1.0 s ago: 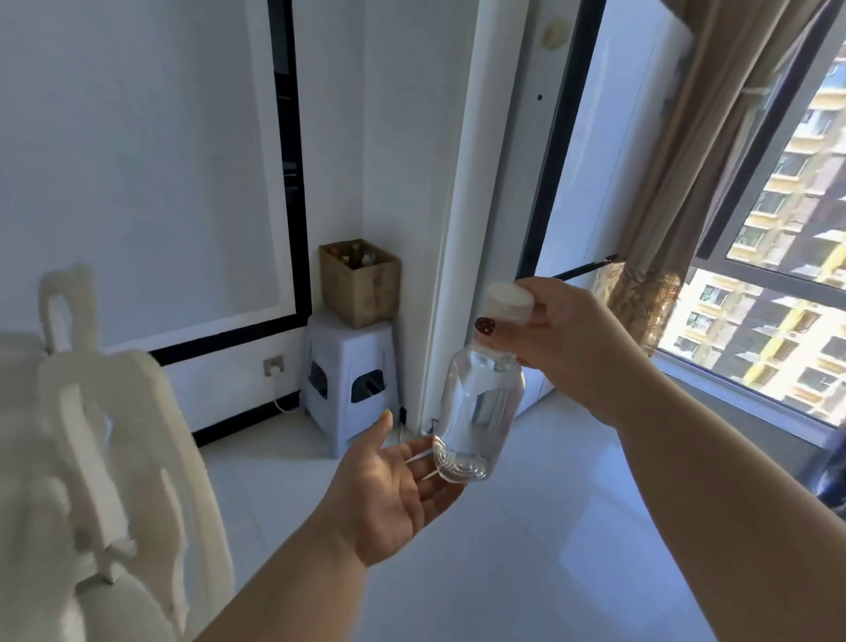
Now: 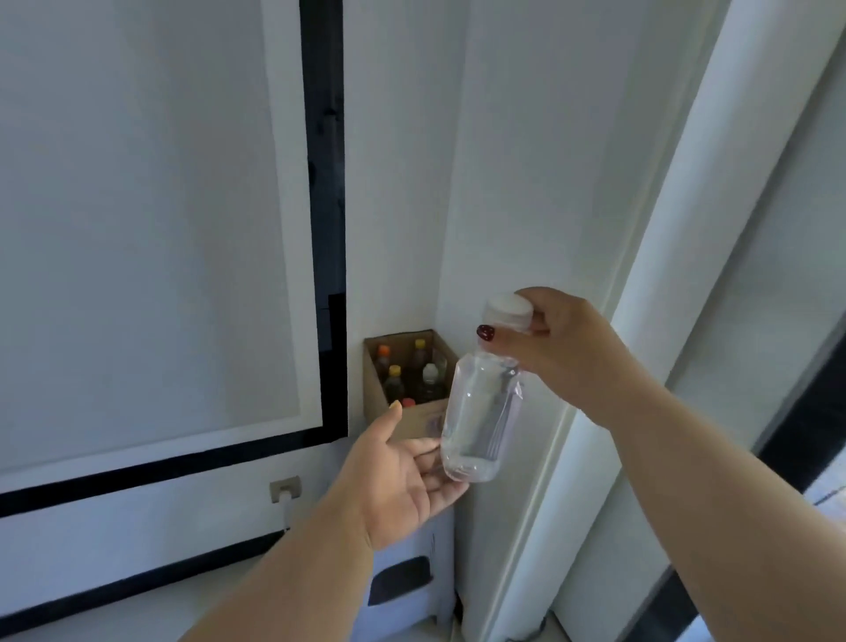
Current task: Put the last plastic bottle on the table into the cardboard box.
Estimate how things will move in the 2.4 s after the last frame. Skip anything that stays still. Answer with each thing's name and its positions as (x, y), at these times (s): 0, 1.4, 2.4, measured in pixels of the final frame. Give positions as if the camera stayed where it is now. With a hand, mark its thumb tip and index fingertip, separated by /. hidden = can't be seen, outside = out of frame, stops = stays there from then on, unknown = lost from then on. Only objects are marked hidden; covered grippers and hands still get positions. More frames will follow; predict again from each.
clear plastic bottle with white cap: (484, 394) (416, 394) (417, 401)
left hand: (404, 405)/(452, 446) (374, 331)/(389, 349) (373, 337)/(385, 355)
right hand: (479, 332)/(491, 324) (414, 391)/(412, 392) (416, 398)/(413, 397)

